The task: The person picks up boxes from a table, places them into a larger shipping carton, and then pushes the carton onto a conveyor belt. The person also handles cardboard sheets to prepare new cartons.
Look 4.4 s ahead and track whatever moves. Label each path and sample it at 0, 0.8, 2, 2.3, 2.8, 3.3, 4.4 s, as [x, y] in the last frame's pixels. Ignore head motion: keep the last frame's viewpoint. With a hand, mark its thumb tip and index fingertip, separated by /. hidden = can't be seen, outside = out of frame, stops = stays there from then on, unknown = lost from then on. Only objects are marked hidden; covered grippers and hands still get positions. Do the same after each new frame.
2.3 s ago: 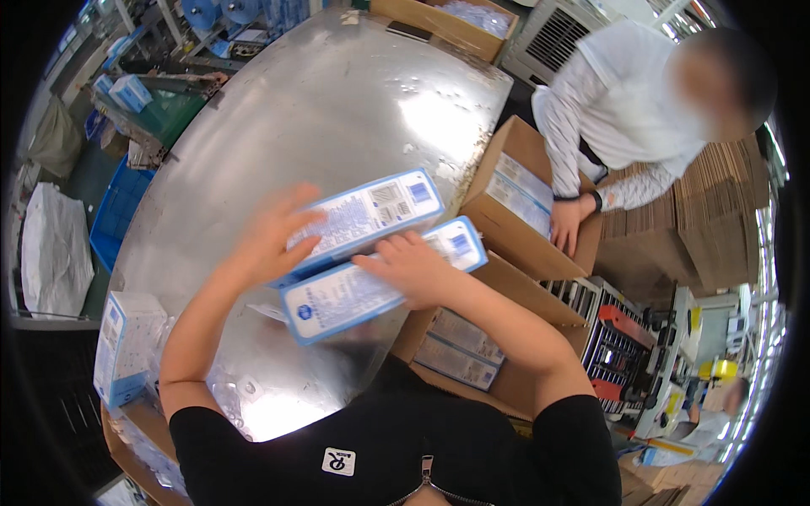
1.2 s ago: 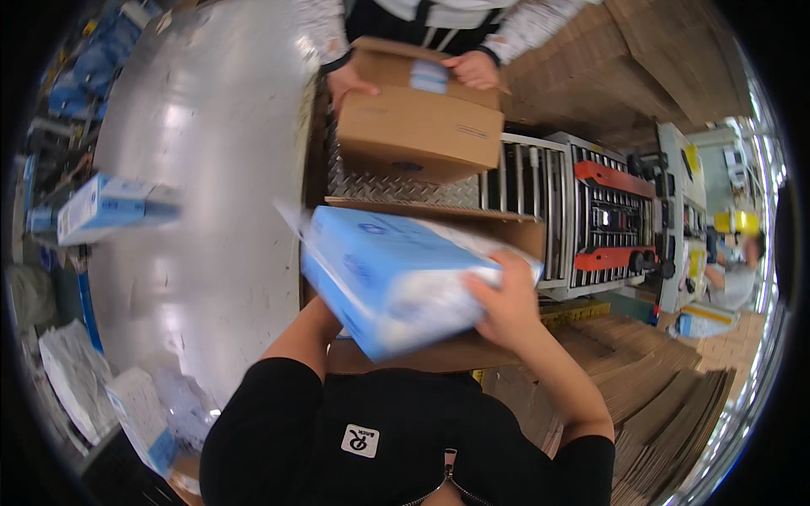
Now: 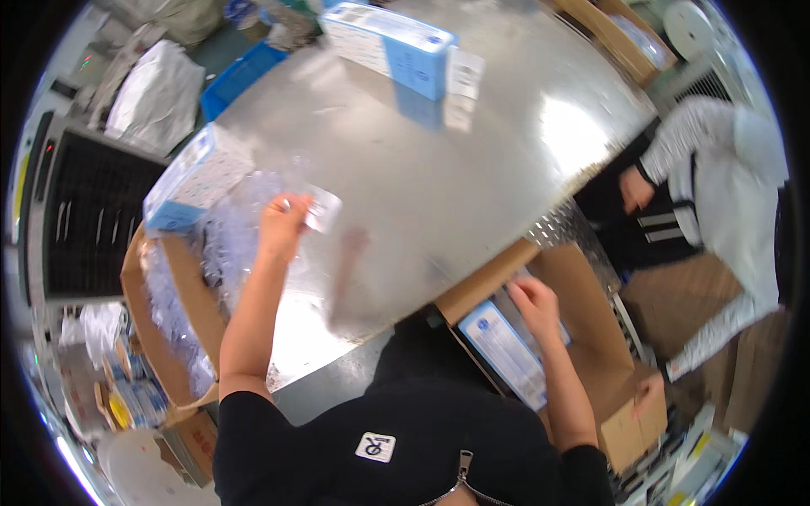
blue and white tissue pack: [386, 48] [386, 48] [452, 173] [447, 225] [480, 185] [440, 222] [560, 322]
blue and white tissue pack: hidden [424, 7] [424, 7] [425, 39] [399, 83] [406, 92] [520, 345]
clear plastic hang tab: [319, 209] [525, 345] hidden hidden hidden hidden hidden
left hand: [303, 202]/[302, 207] [515, 337]/[523, 339] [482, 106]/[495, 77] [420, 66]/[429, 59] [412, 238]/[437, 191] [411, 99]/[419, 53] [493, 340]/[514, 338]
right hand: [511, 292]/[510, 283] [537, 356]/[547, 340] [501, 231]/[512, 170] [479, 218]/[496, 188] [448, 256]/[441, 257] [455, 234]/[425, 197] [551, 366]/[577, 327]

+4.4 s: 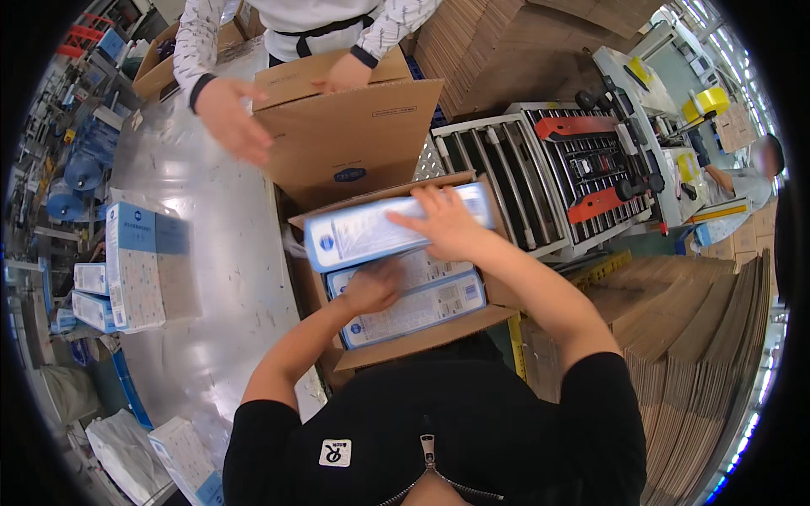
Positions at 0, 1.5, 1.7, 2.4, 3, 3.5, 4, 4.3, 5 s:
brown cardboard carton: [408, 278] [480, 218] [542, 171] [642, 139] [663, 193] [663, 193] hidden hidden hidden
brown cardboard carton: hidden hidden hidden hidden hidden [750, 391] [704, 257] [470, 217] [365, 260]
left hand: [394, 296]/[401, 275] [391, 254]/[366, 239] [440, 230]/[414, 219] [551, 157]/[538, 141] [426, 272]/[430, 256] [405, 282]/[414, 271] [500, 316]/[525, 234] [356, 232]/[353, 201] [239, 274]/[224, 285]
right hand: [431, 257]/[396, 219] [504, 222]/[515, 211] [525, 176]/[531, 168] [529, 243]/[534, 225] unknown

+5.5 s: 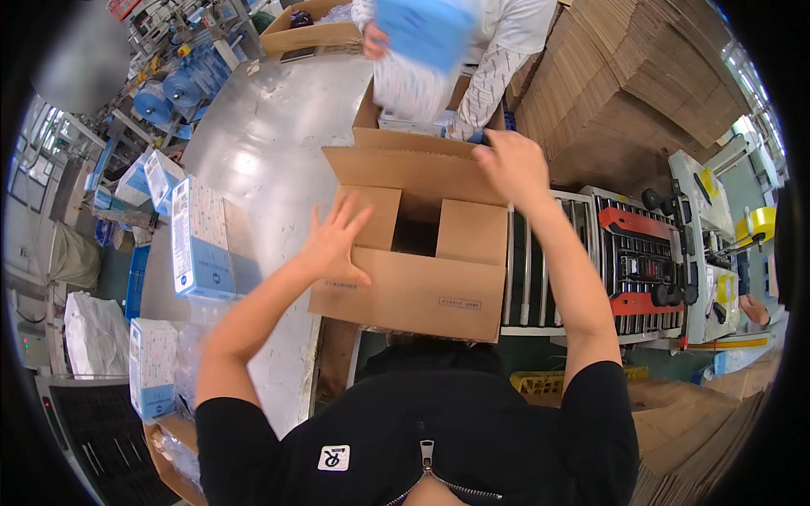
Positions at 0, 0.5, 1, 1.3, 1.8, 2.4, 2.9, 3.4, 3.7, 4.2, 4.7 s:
blue and white tissue pack: [134, 180] [134, 180] [134, 180] [134, 180] [157, 178] [222, 206] [246, 245] [568, 216] [560, 232] [429, 285] [430, 278]
blue and white tissue pack: hidden hidden hidden hidden [132, 176] [132, 176] [215, 221] [306, 163] [422, 292] [408, 304] [408, 304]
blue and white tissue pack: hidden hidden hidden hidden hidden [200, 184] [200, 184] [200, 184] [200, 184] [200, 184] [277, 217]
brown cardboard carton: [411, 247] [496, 280] [493, 274] [491, 283] [437, 265] [424, 269] stops
left hand: [361, 278]/[368, 208] [402, 284]/[393, 279] [535, 321]/[545, 286] [424, 311]/[408, 300] [223, 182]/[204, 161] [217, 173]/[202, 144] [228, 269]/[229, 217] [268, 225]/[236, 184] [413, 314]/[454, 288] [331, 238]/[330, 219] [298, 270]/[299, 248]
right hand: [475, 151]/[489, 147] [594, 271]/[587, 266] [569, 291]/[587, 254] [571, 281]/[570, 256] [502, 268]/[503, 254] [309, 186]/[279, 184] [304, 256]/[269, 253] [607, 268]/[586, 236] [588, 271]/[572, 252] [446, 299]/[430, 272] [327, 213]/[287, 188]

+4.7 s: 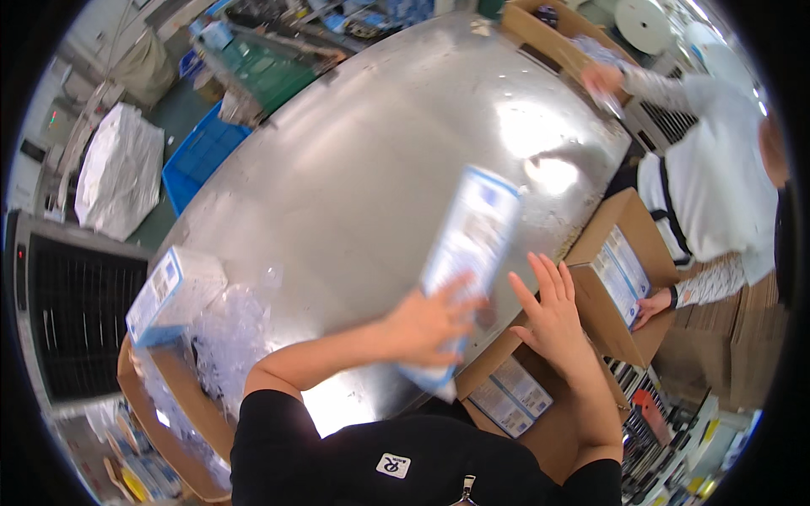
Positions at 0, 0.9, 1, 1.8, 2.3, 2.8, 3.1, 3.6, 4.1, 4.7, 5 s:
blue and white tissue pack: [462, 272] [463, 333] [464, 332] [464, 328] [504, 417] [604, 451] [551, 398] [532, 358] [537, 364] stops
blue and white tissue pack: hidden [228, 61] [228, 61] [383, 165] [485, 289] [525, 433] [499, 427] [508, 418] stops
clear plastic hang tab: hidden hidden hidden hidden hidden hidden hidden hidden [235, 308] [448, 399] [513, 363]
left hand: [453, 354]/[466, 327] [293, 295]/[289, 277] [303, 252]/[298, 233] [381, 210]/[387, 193] [441, 275]/[483, 231] [495, 443]/[533, 436] [520, 408]/[531, 389] [358, 391]/[359, 377] [243, 320]/[247, 303] [459, 379]/[467, 376] [302, 348]/[290, 324]
right hand: [523, 322]/[513, 275] [487, 339]/[462, 301] [485, 338]/[463, 301] [481, 339]/[457, 299] [522, 424]/[542, 397] [603, 479]/[602, 457] [558, 429]/[570, 406] [512, 383]/[525, 352] [536, 373]/[538, 356] [474, 408]/[481, 404] [517, 358]/[516, 357]

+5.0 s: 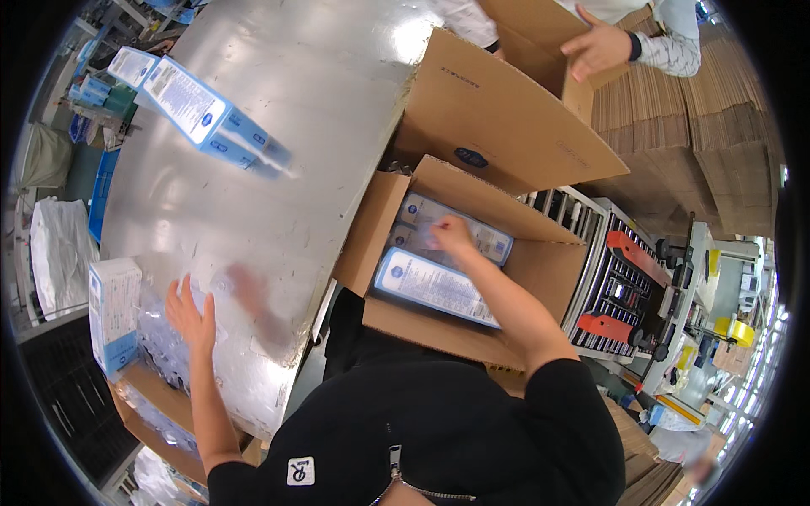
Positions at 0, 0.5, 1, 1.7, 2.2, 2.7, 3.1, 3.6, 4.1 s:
blue and white tissue pack: [196, 108] [198, 114] [351, 182] [317, 200] [601, 307] [449, 240] [461, 229] [461, 229] hidden
blue and white tissue pack: [133, 66] [133, 66] [152, 56] [267, 146] [474, 206] [454, 283] [448, 269] [448, 269] hidden
brown cardboard carton: [462, 259] [462, 259] [462, 259] [462, 259] [462, 259] [462, 259] [457, 278] [515, 285] [513, 275]
left hand: [203, 297]/[184, 279] [222, 112]/[209, 91] [204, 32]/[196, 21] [216, 150]/[201, 94] [394, 241]/[439, 183] [435, 287]/[449, 272] [385, 225]/[380, 218] [473, 286]/[489, 257] [452, 265]/[470, 239]
right hand: [431, 228]/[431, 228] [390, 236]/[391, 232] [348, 203]/[293, 171] [321, 215]/[276, 189] [615, 350]/[607, 314] [502, 286]/[510, 230] [569, 296]/[600, 289] [518, 380]/[514, 330] [553, 289]/[569, 290]

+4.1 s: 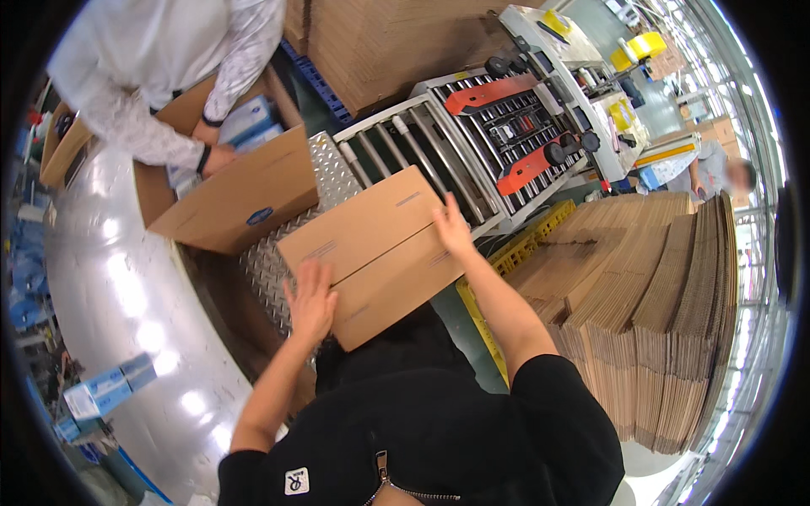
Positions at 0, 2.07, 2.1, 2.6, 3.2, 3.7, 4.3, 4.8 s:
brown cardboard carton: [373, 257] [606, 187] [606, 187] hidden hidden hidden hidden hidden
brown cardboard carton: hidden [733, 356] [733, 351] [688, 373] [432, 281] [316, 317] [292, 290] [407, 243]
left hand: [333, 297]/[322, 266] [350, 300]/[354, 288] [350, 305]/[355, 292] [346, 348]/[360, 331] [286, 351]/[285, 332] [135, 356]/[139, 361] [241, 326]/[189, 300] [328, 319]/[314, 295]
right hand: [431, 213]/[450, 195] [703, 367]/[716, 353] [704, 372]/[716, 359] [601, 374]/[610, 372] [443, 306]/[434, 295] [454, 382]/[456, 335] [299, 177]/[315, 150] [500, 184]/[481, 188]

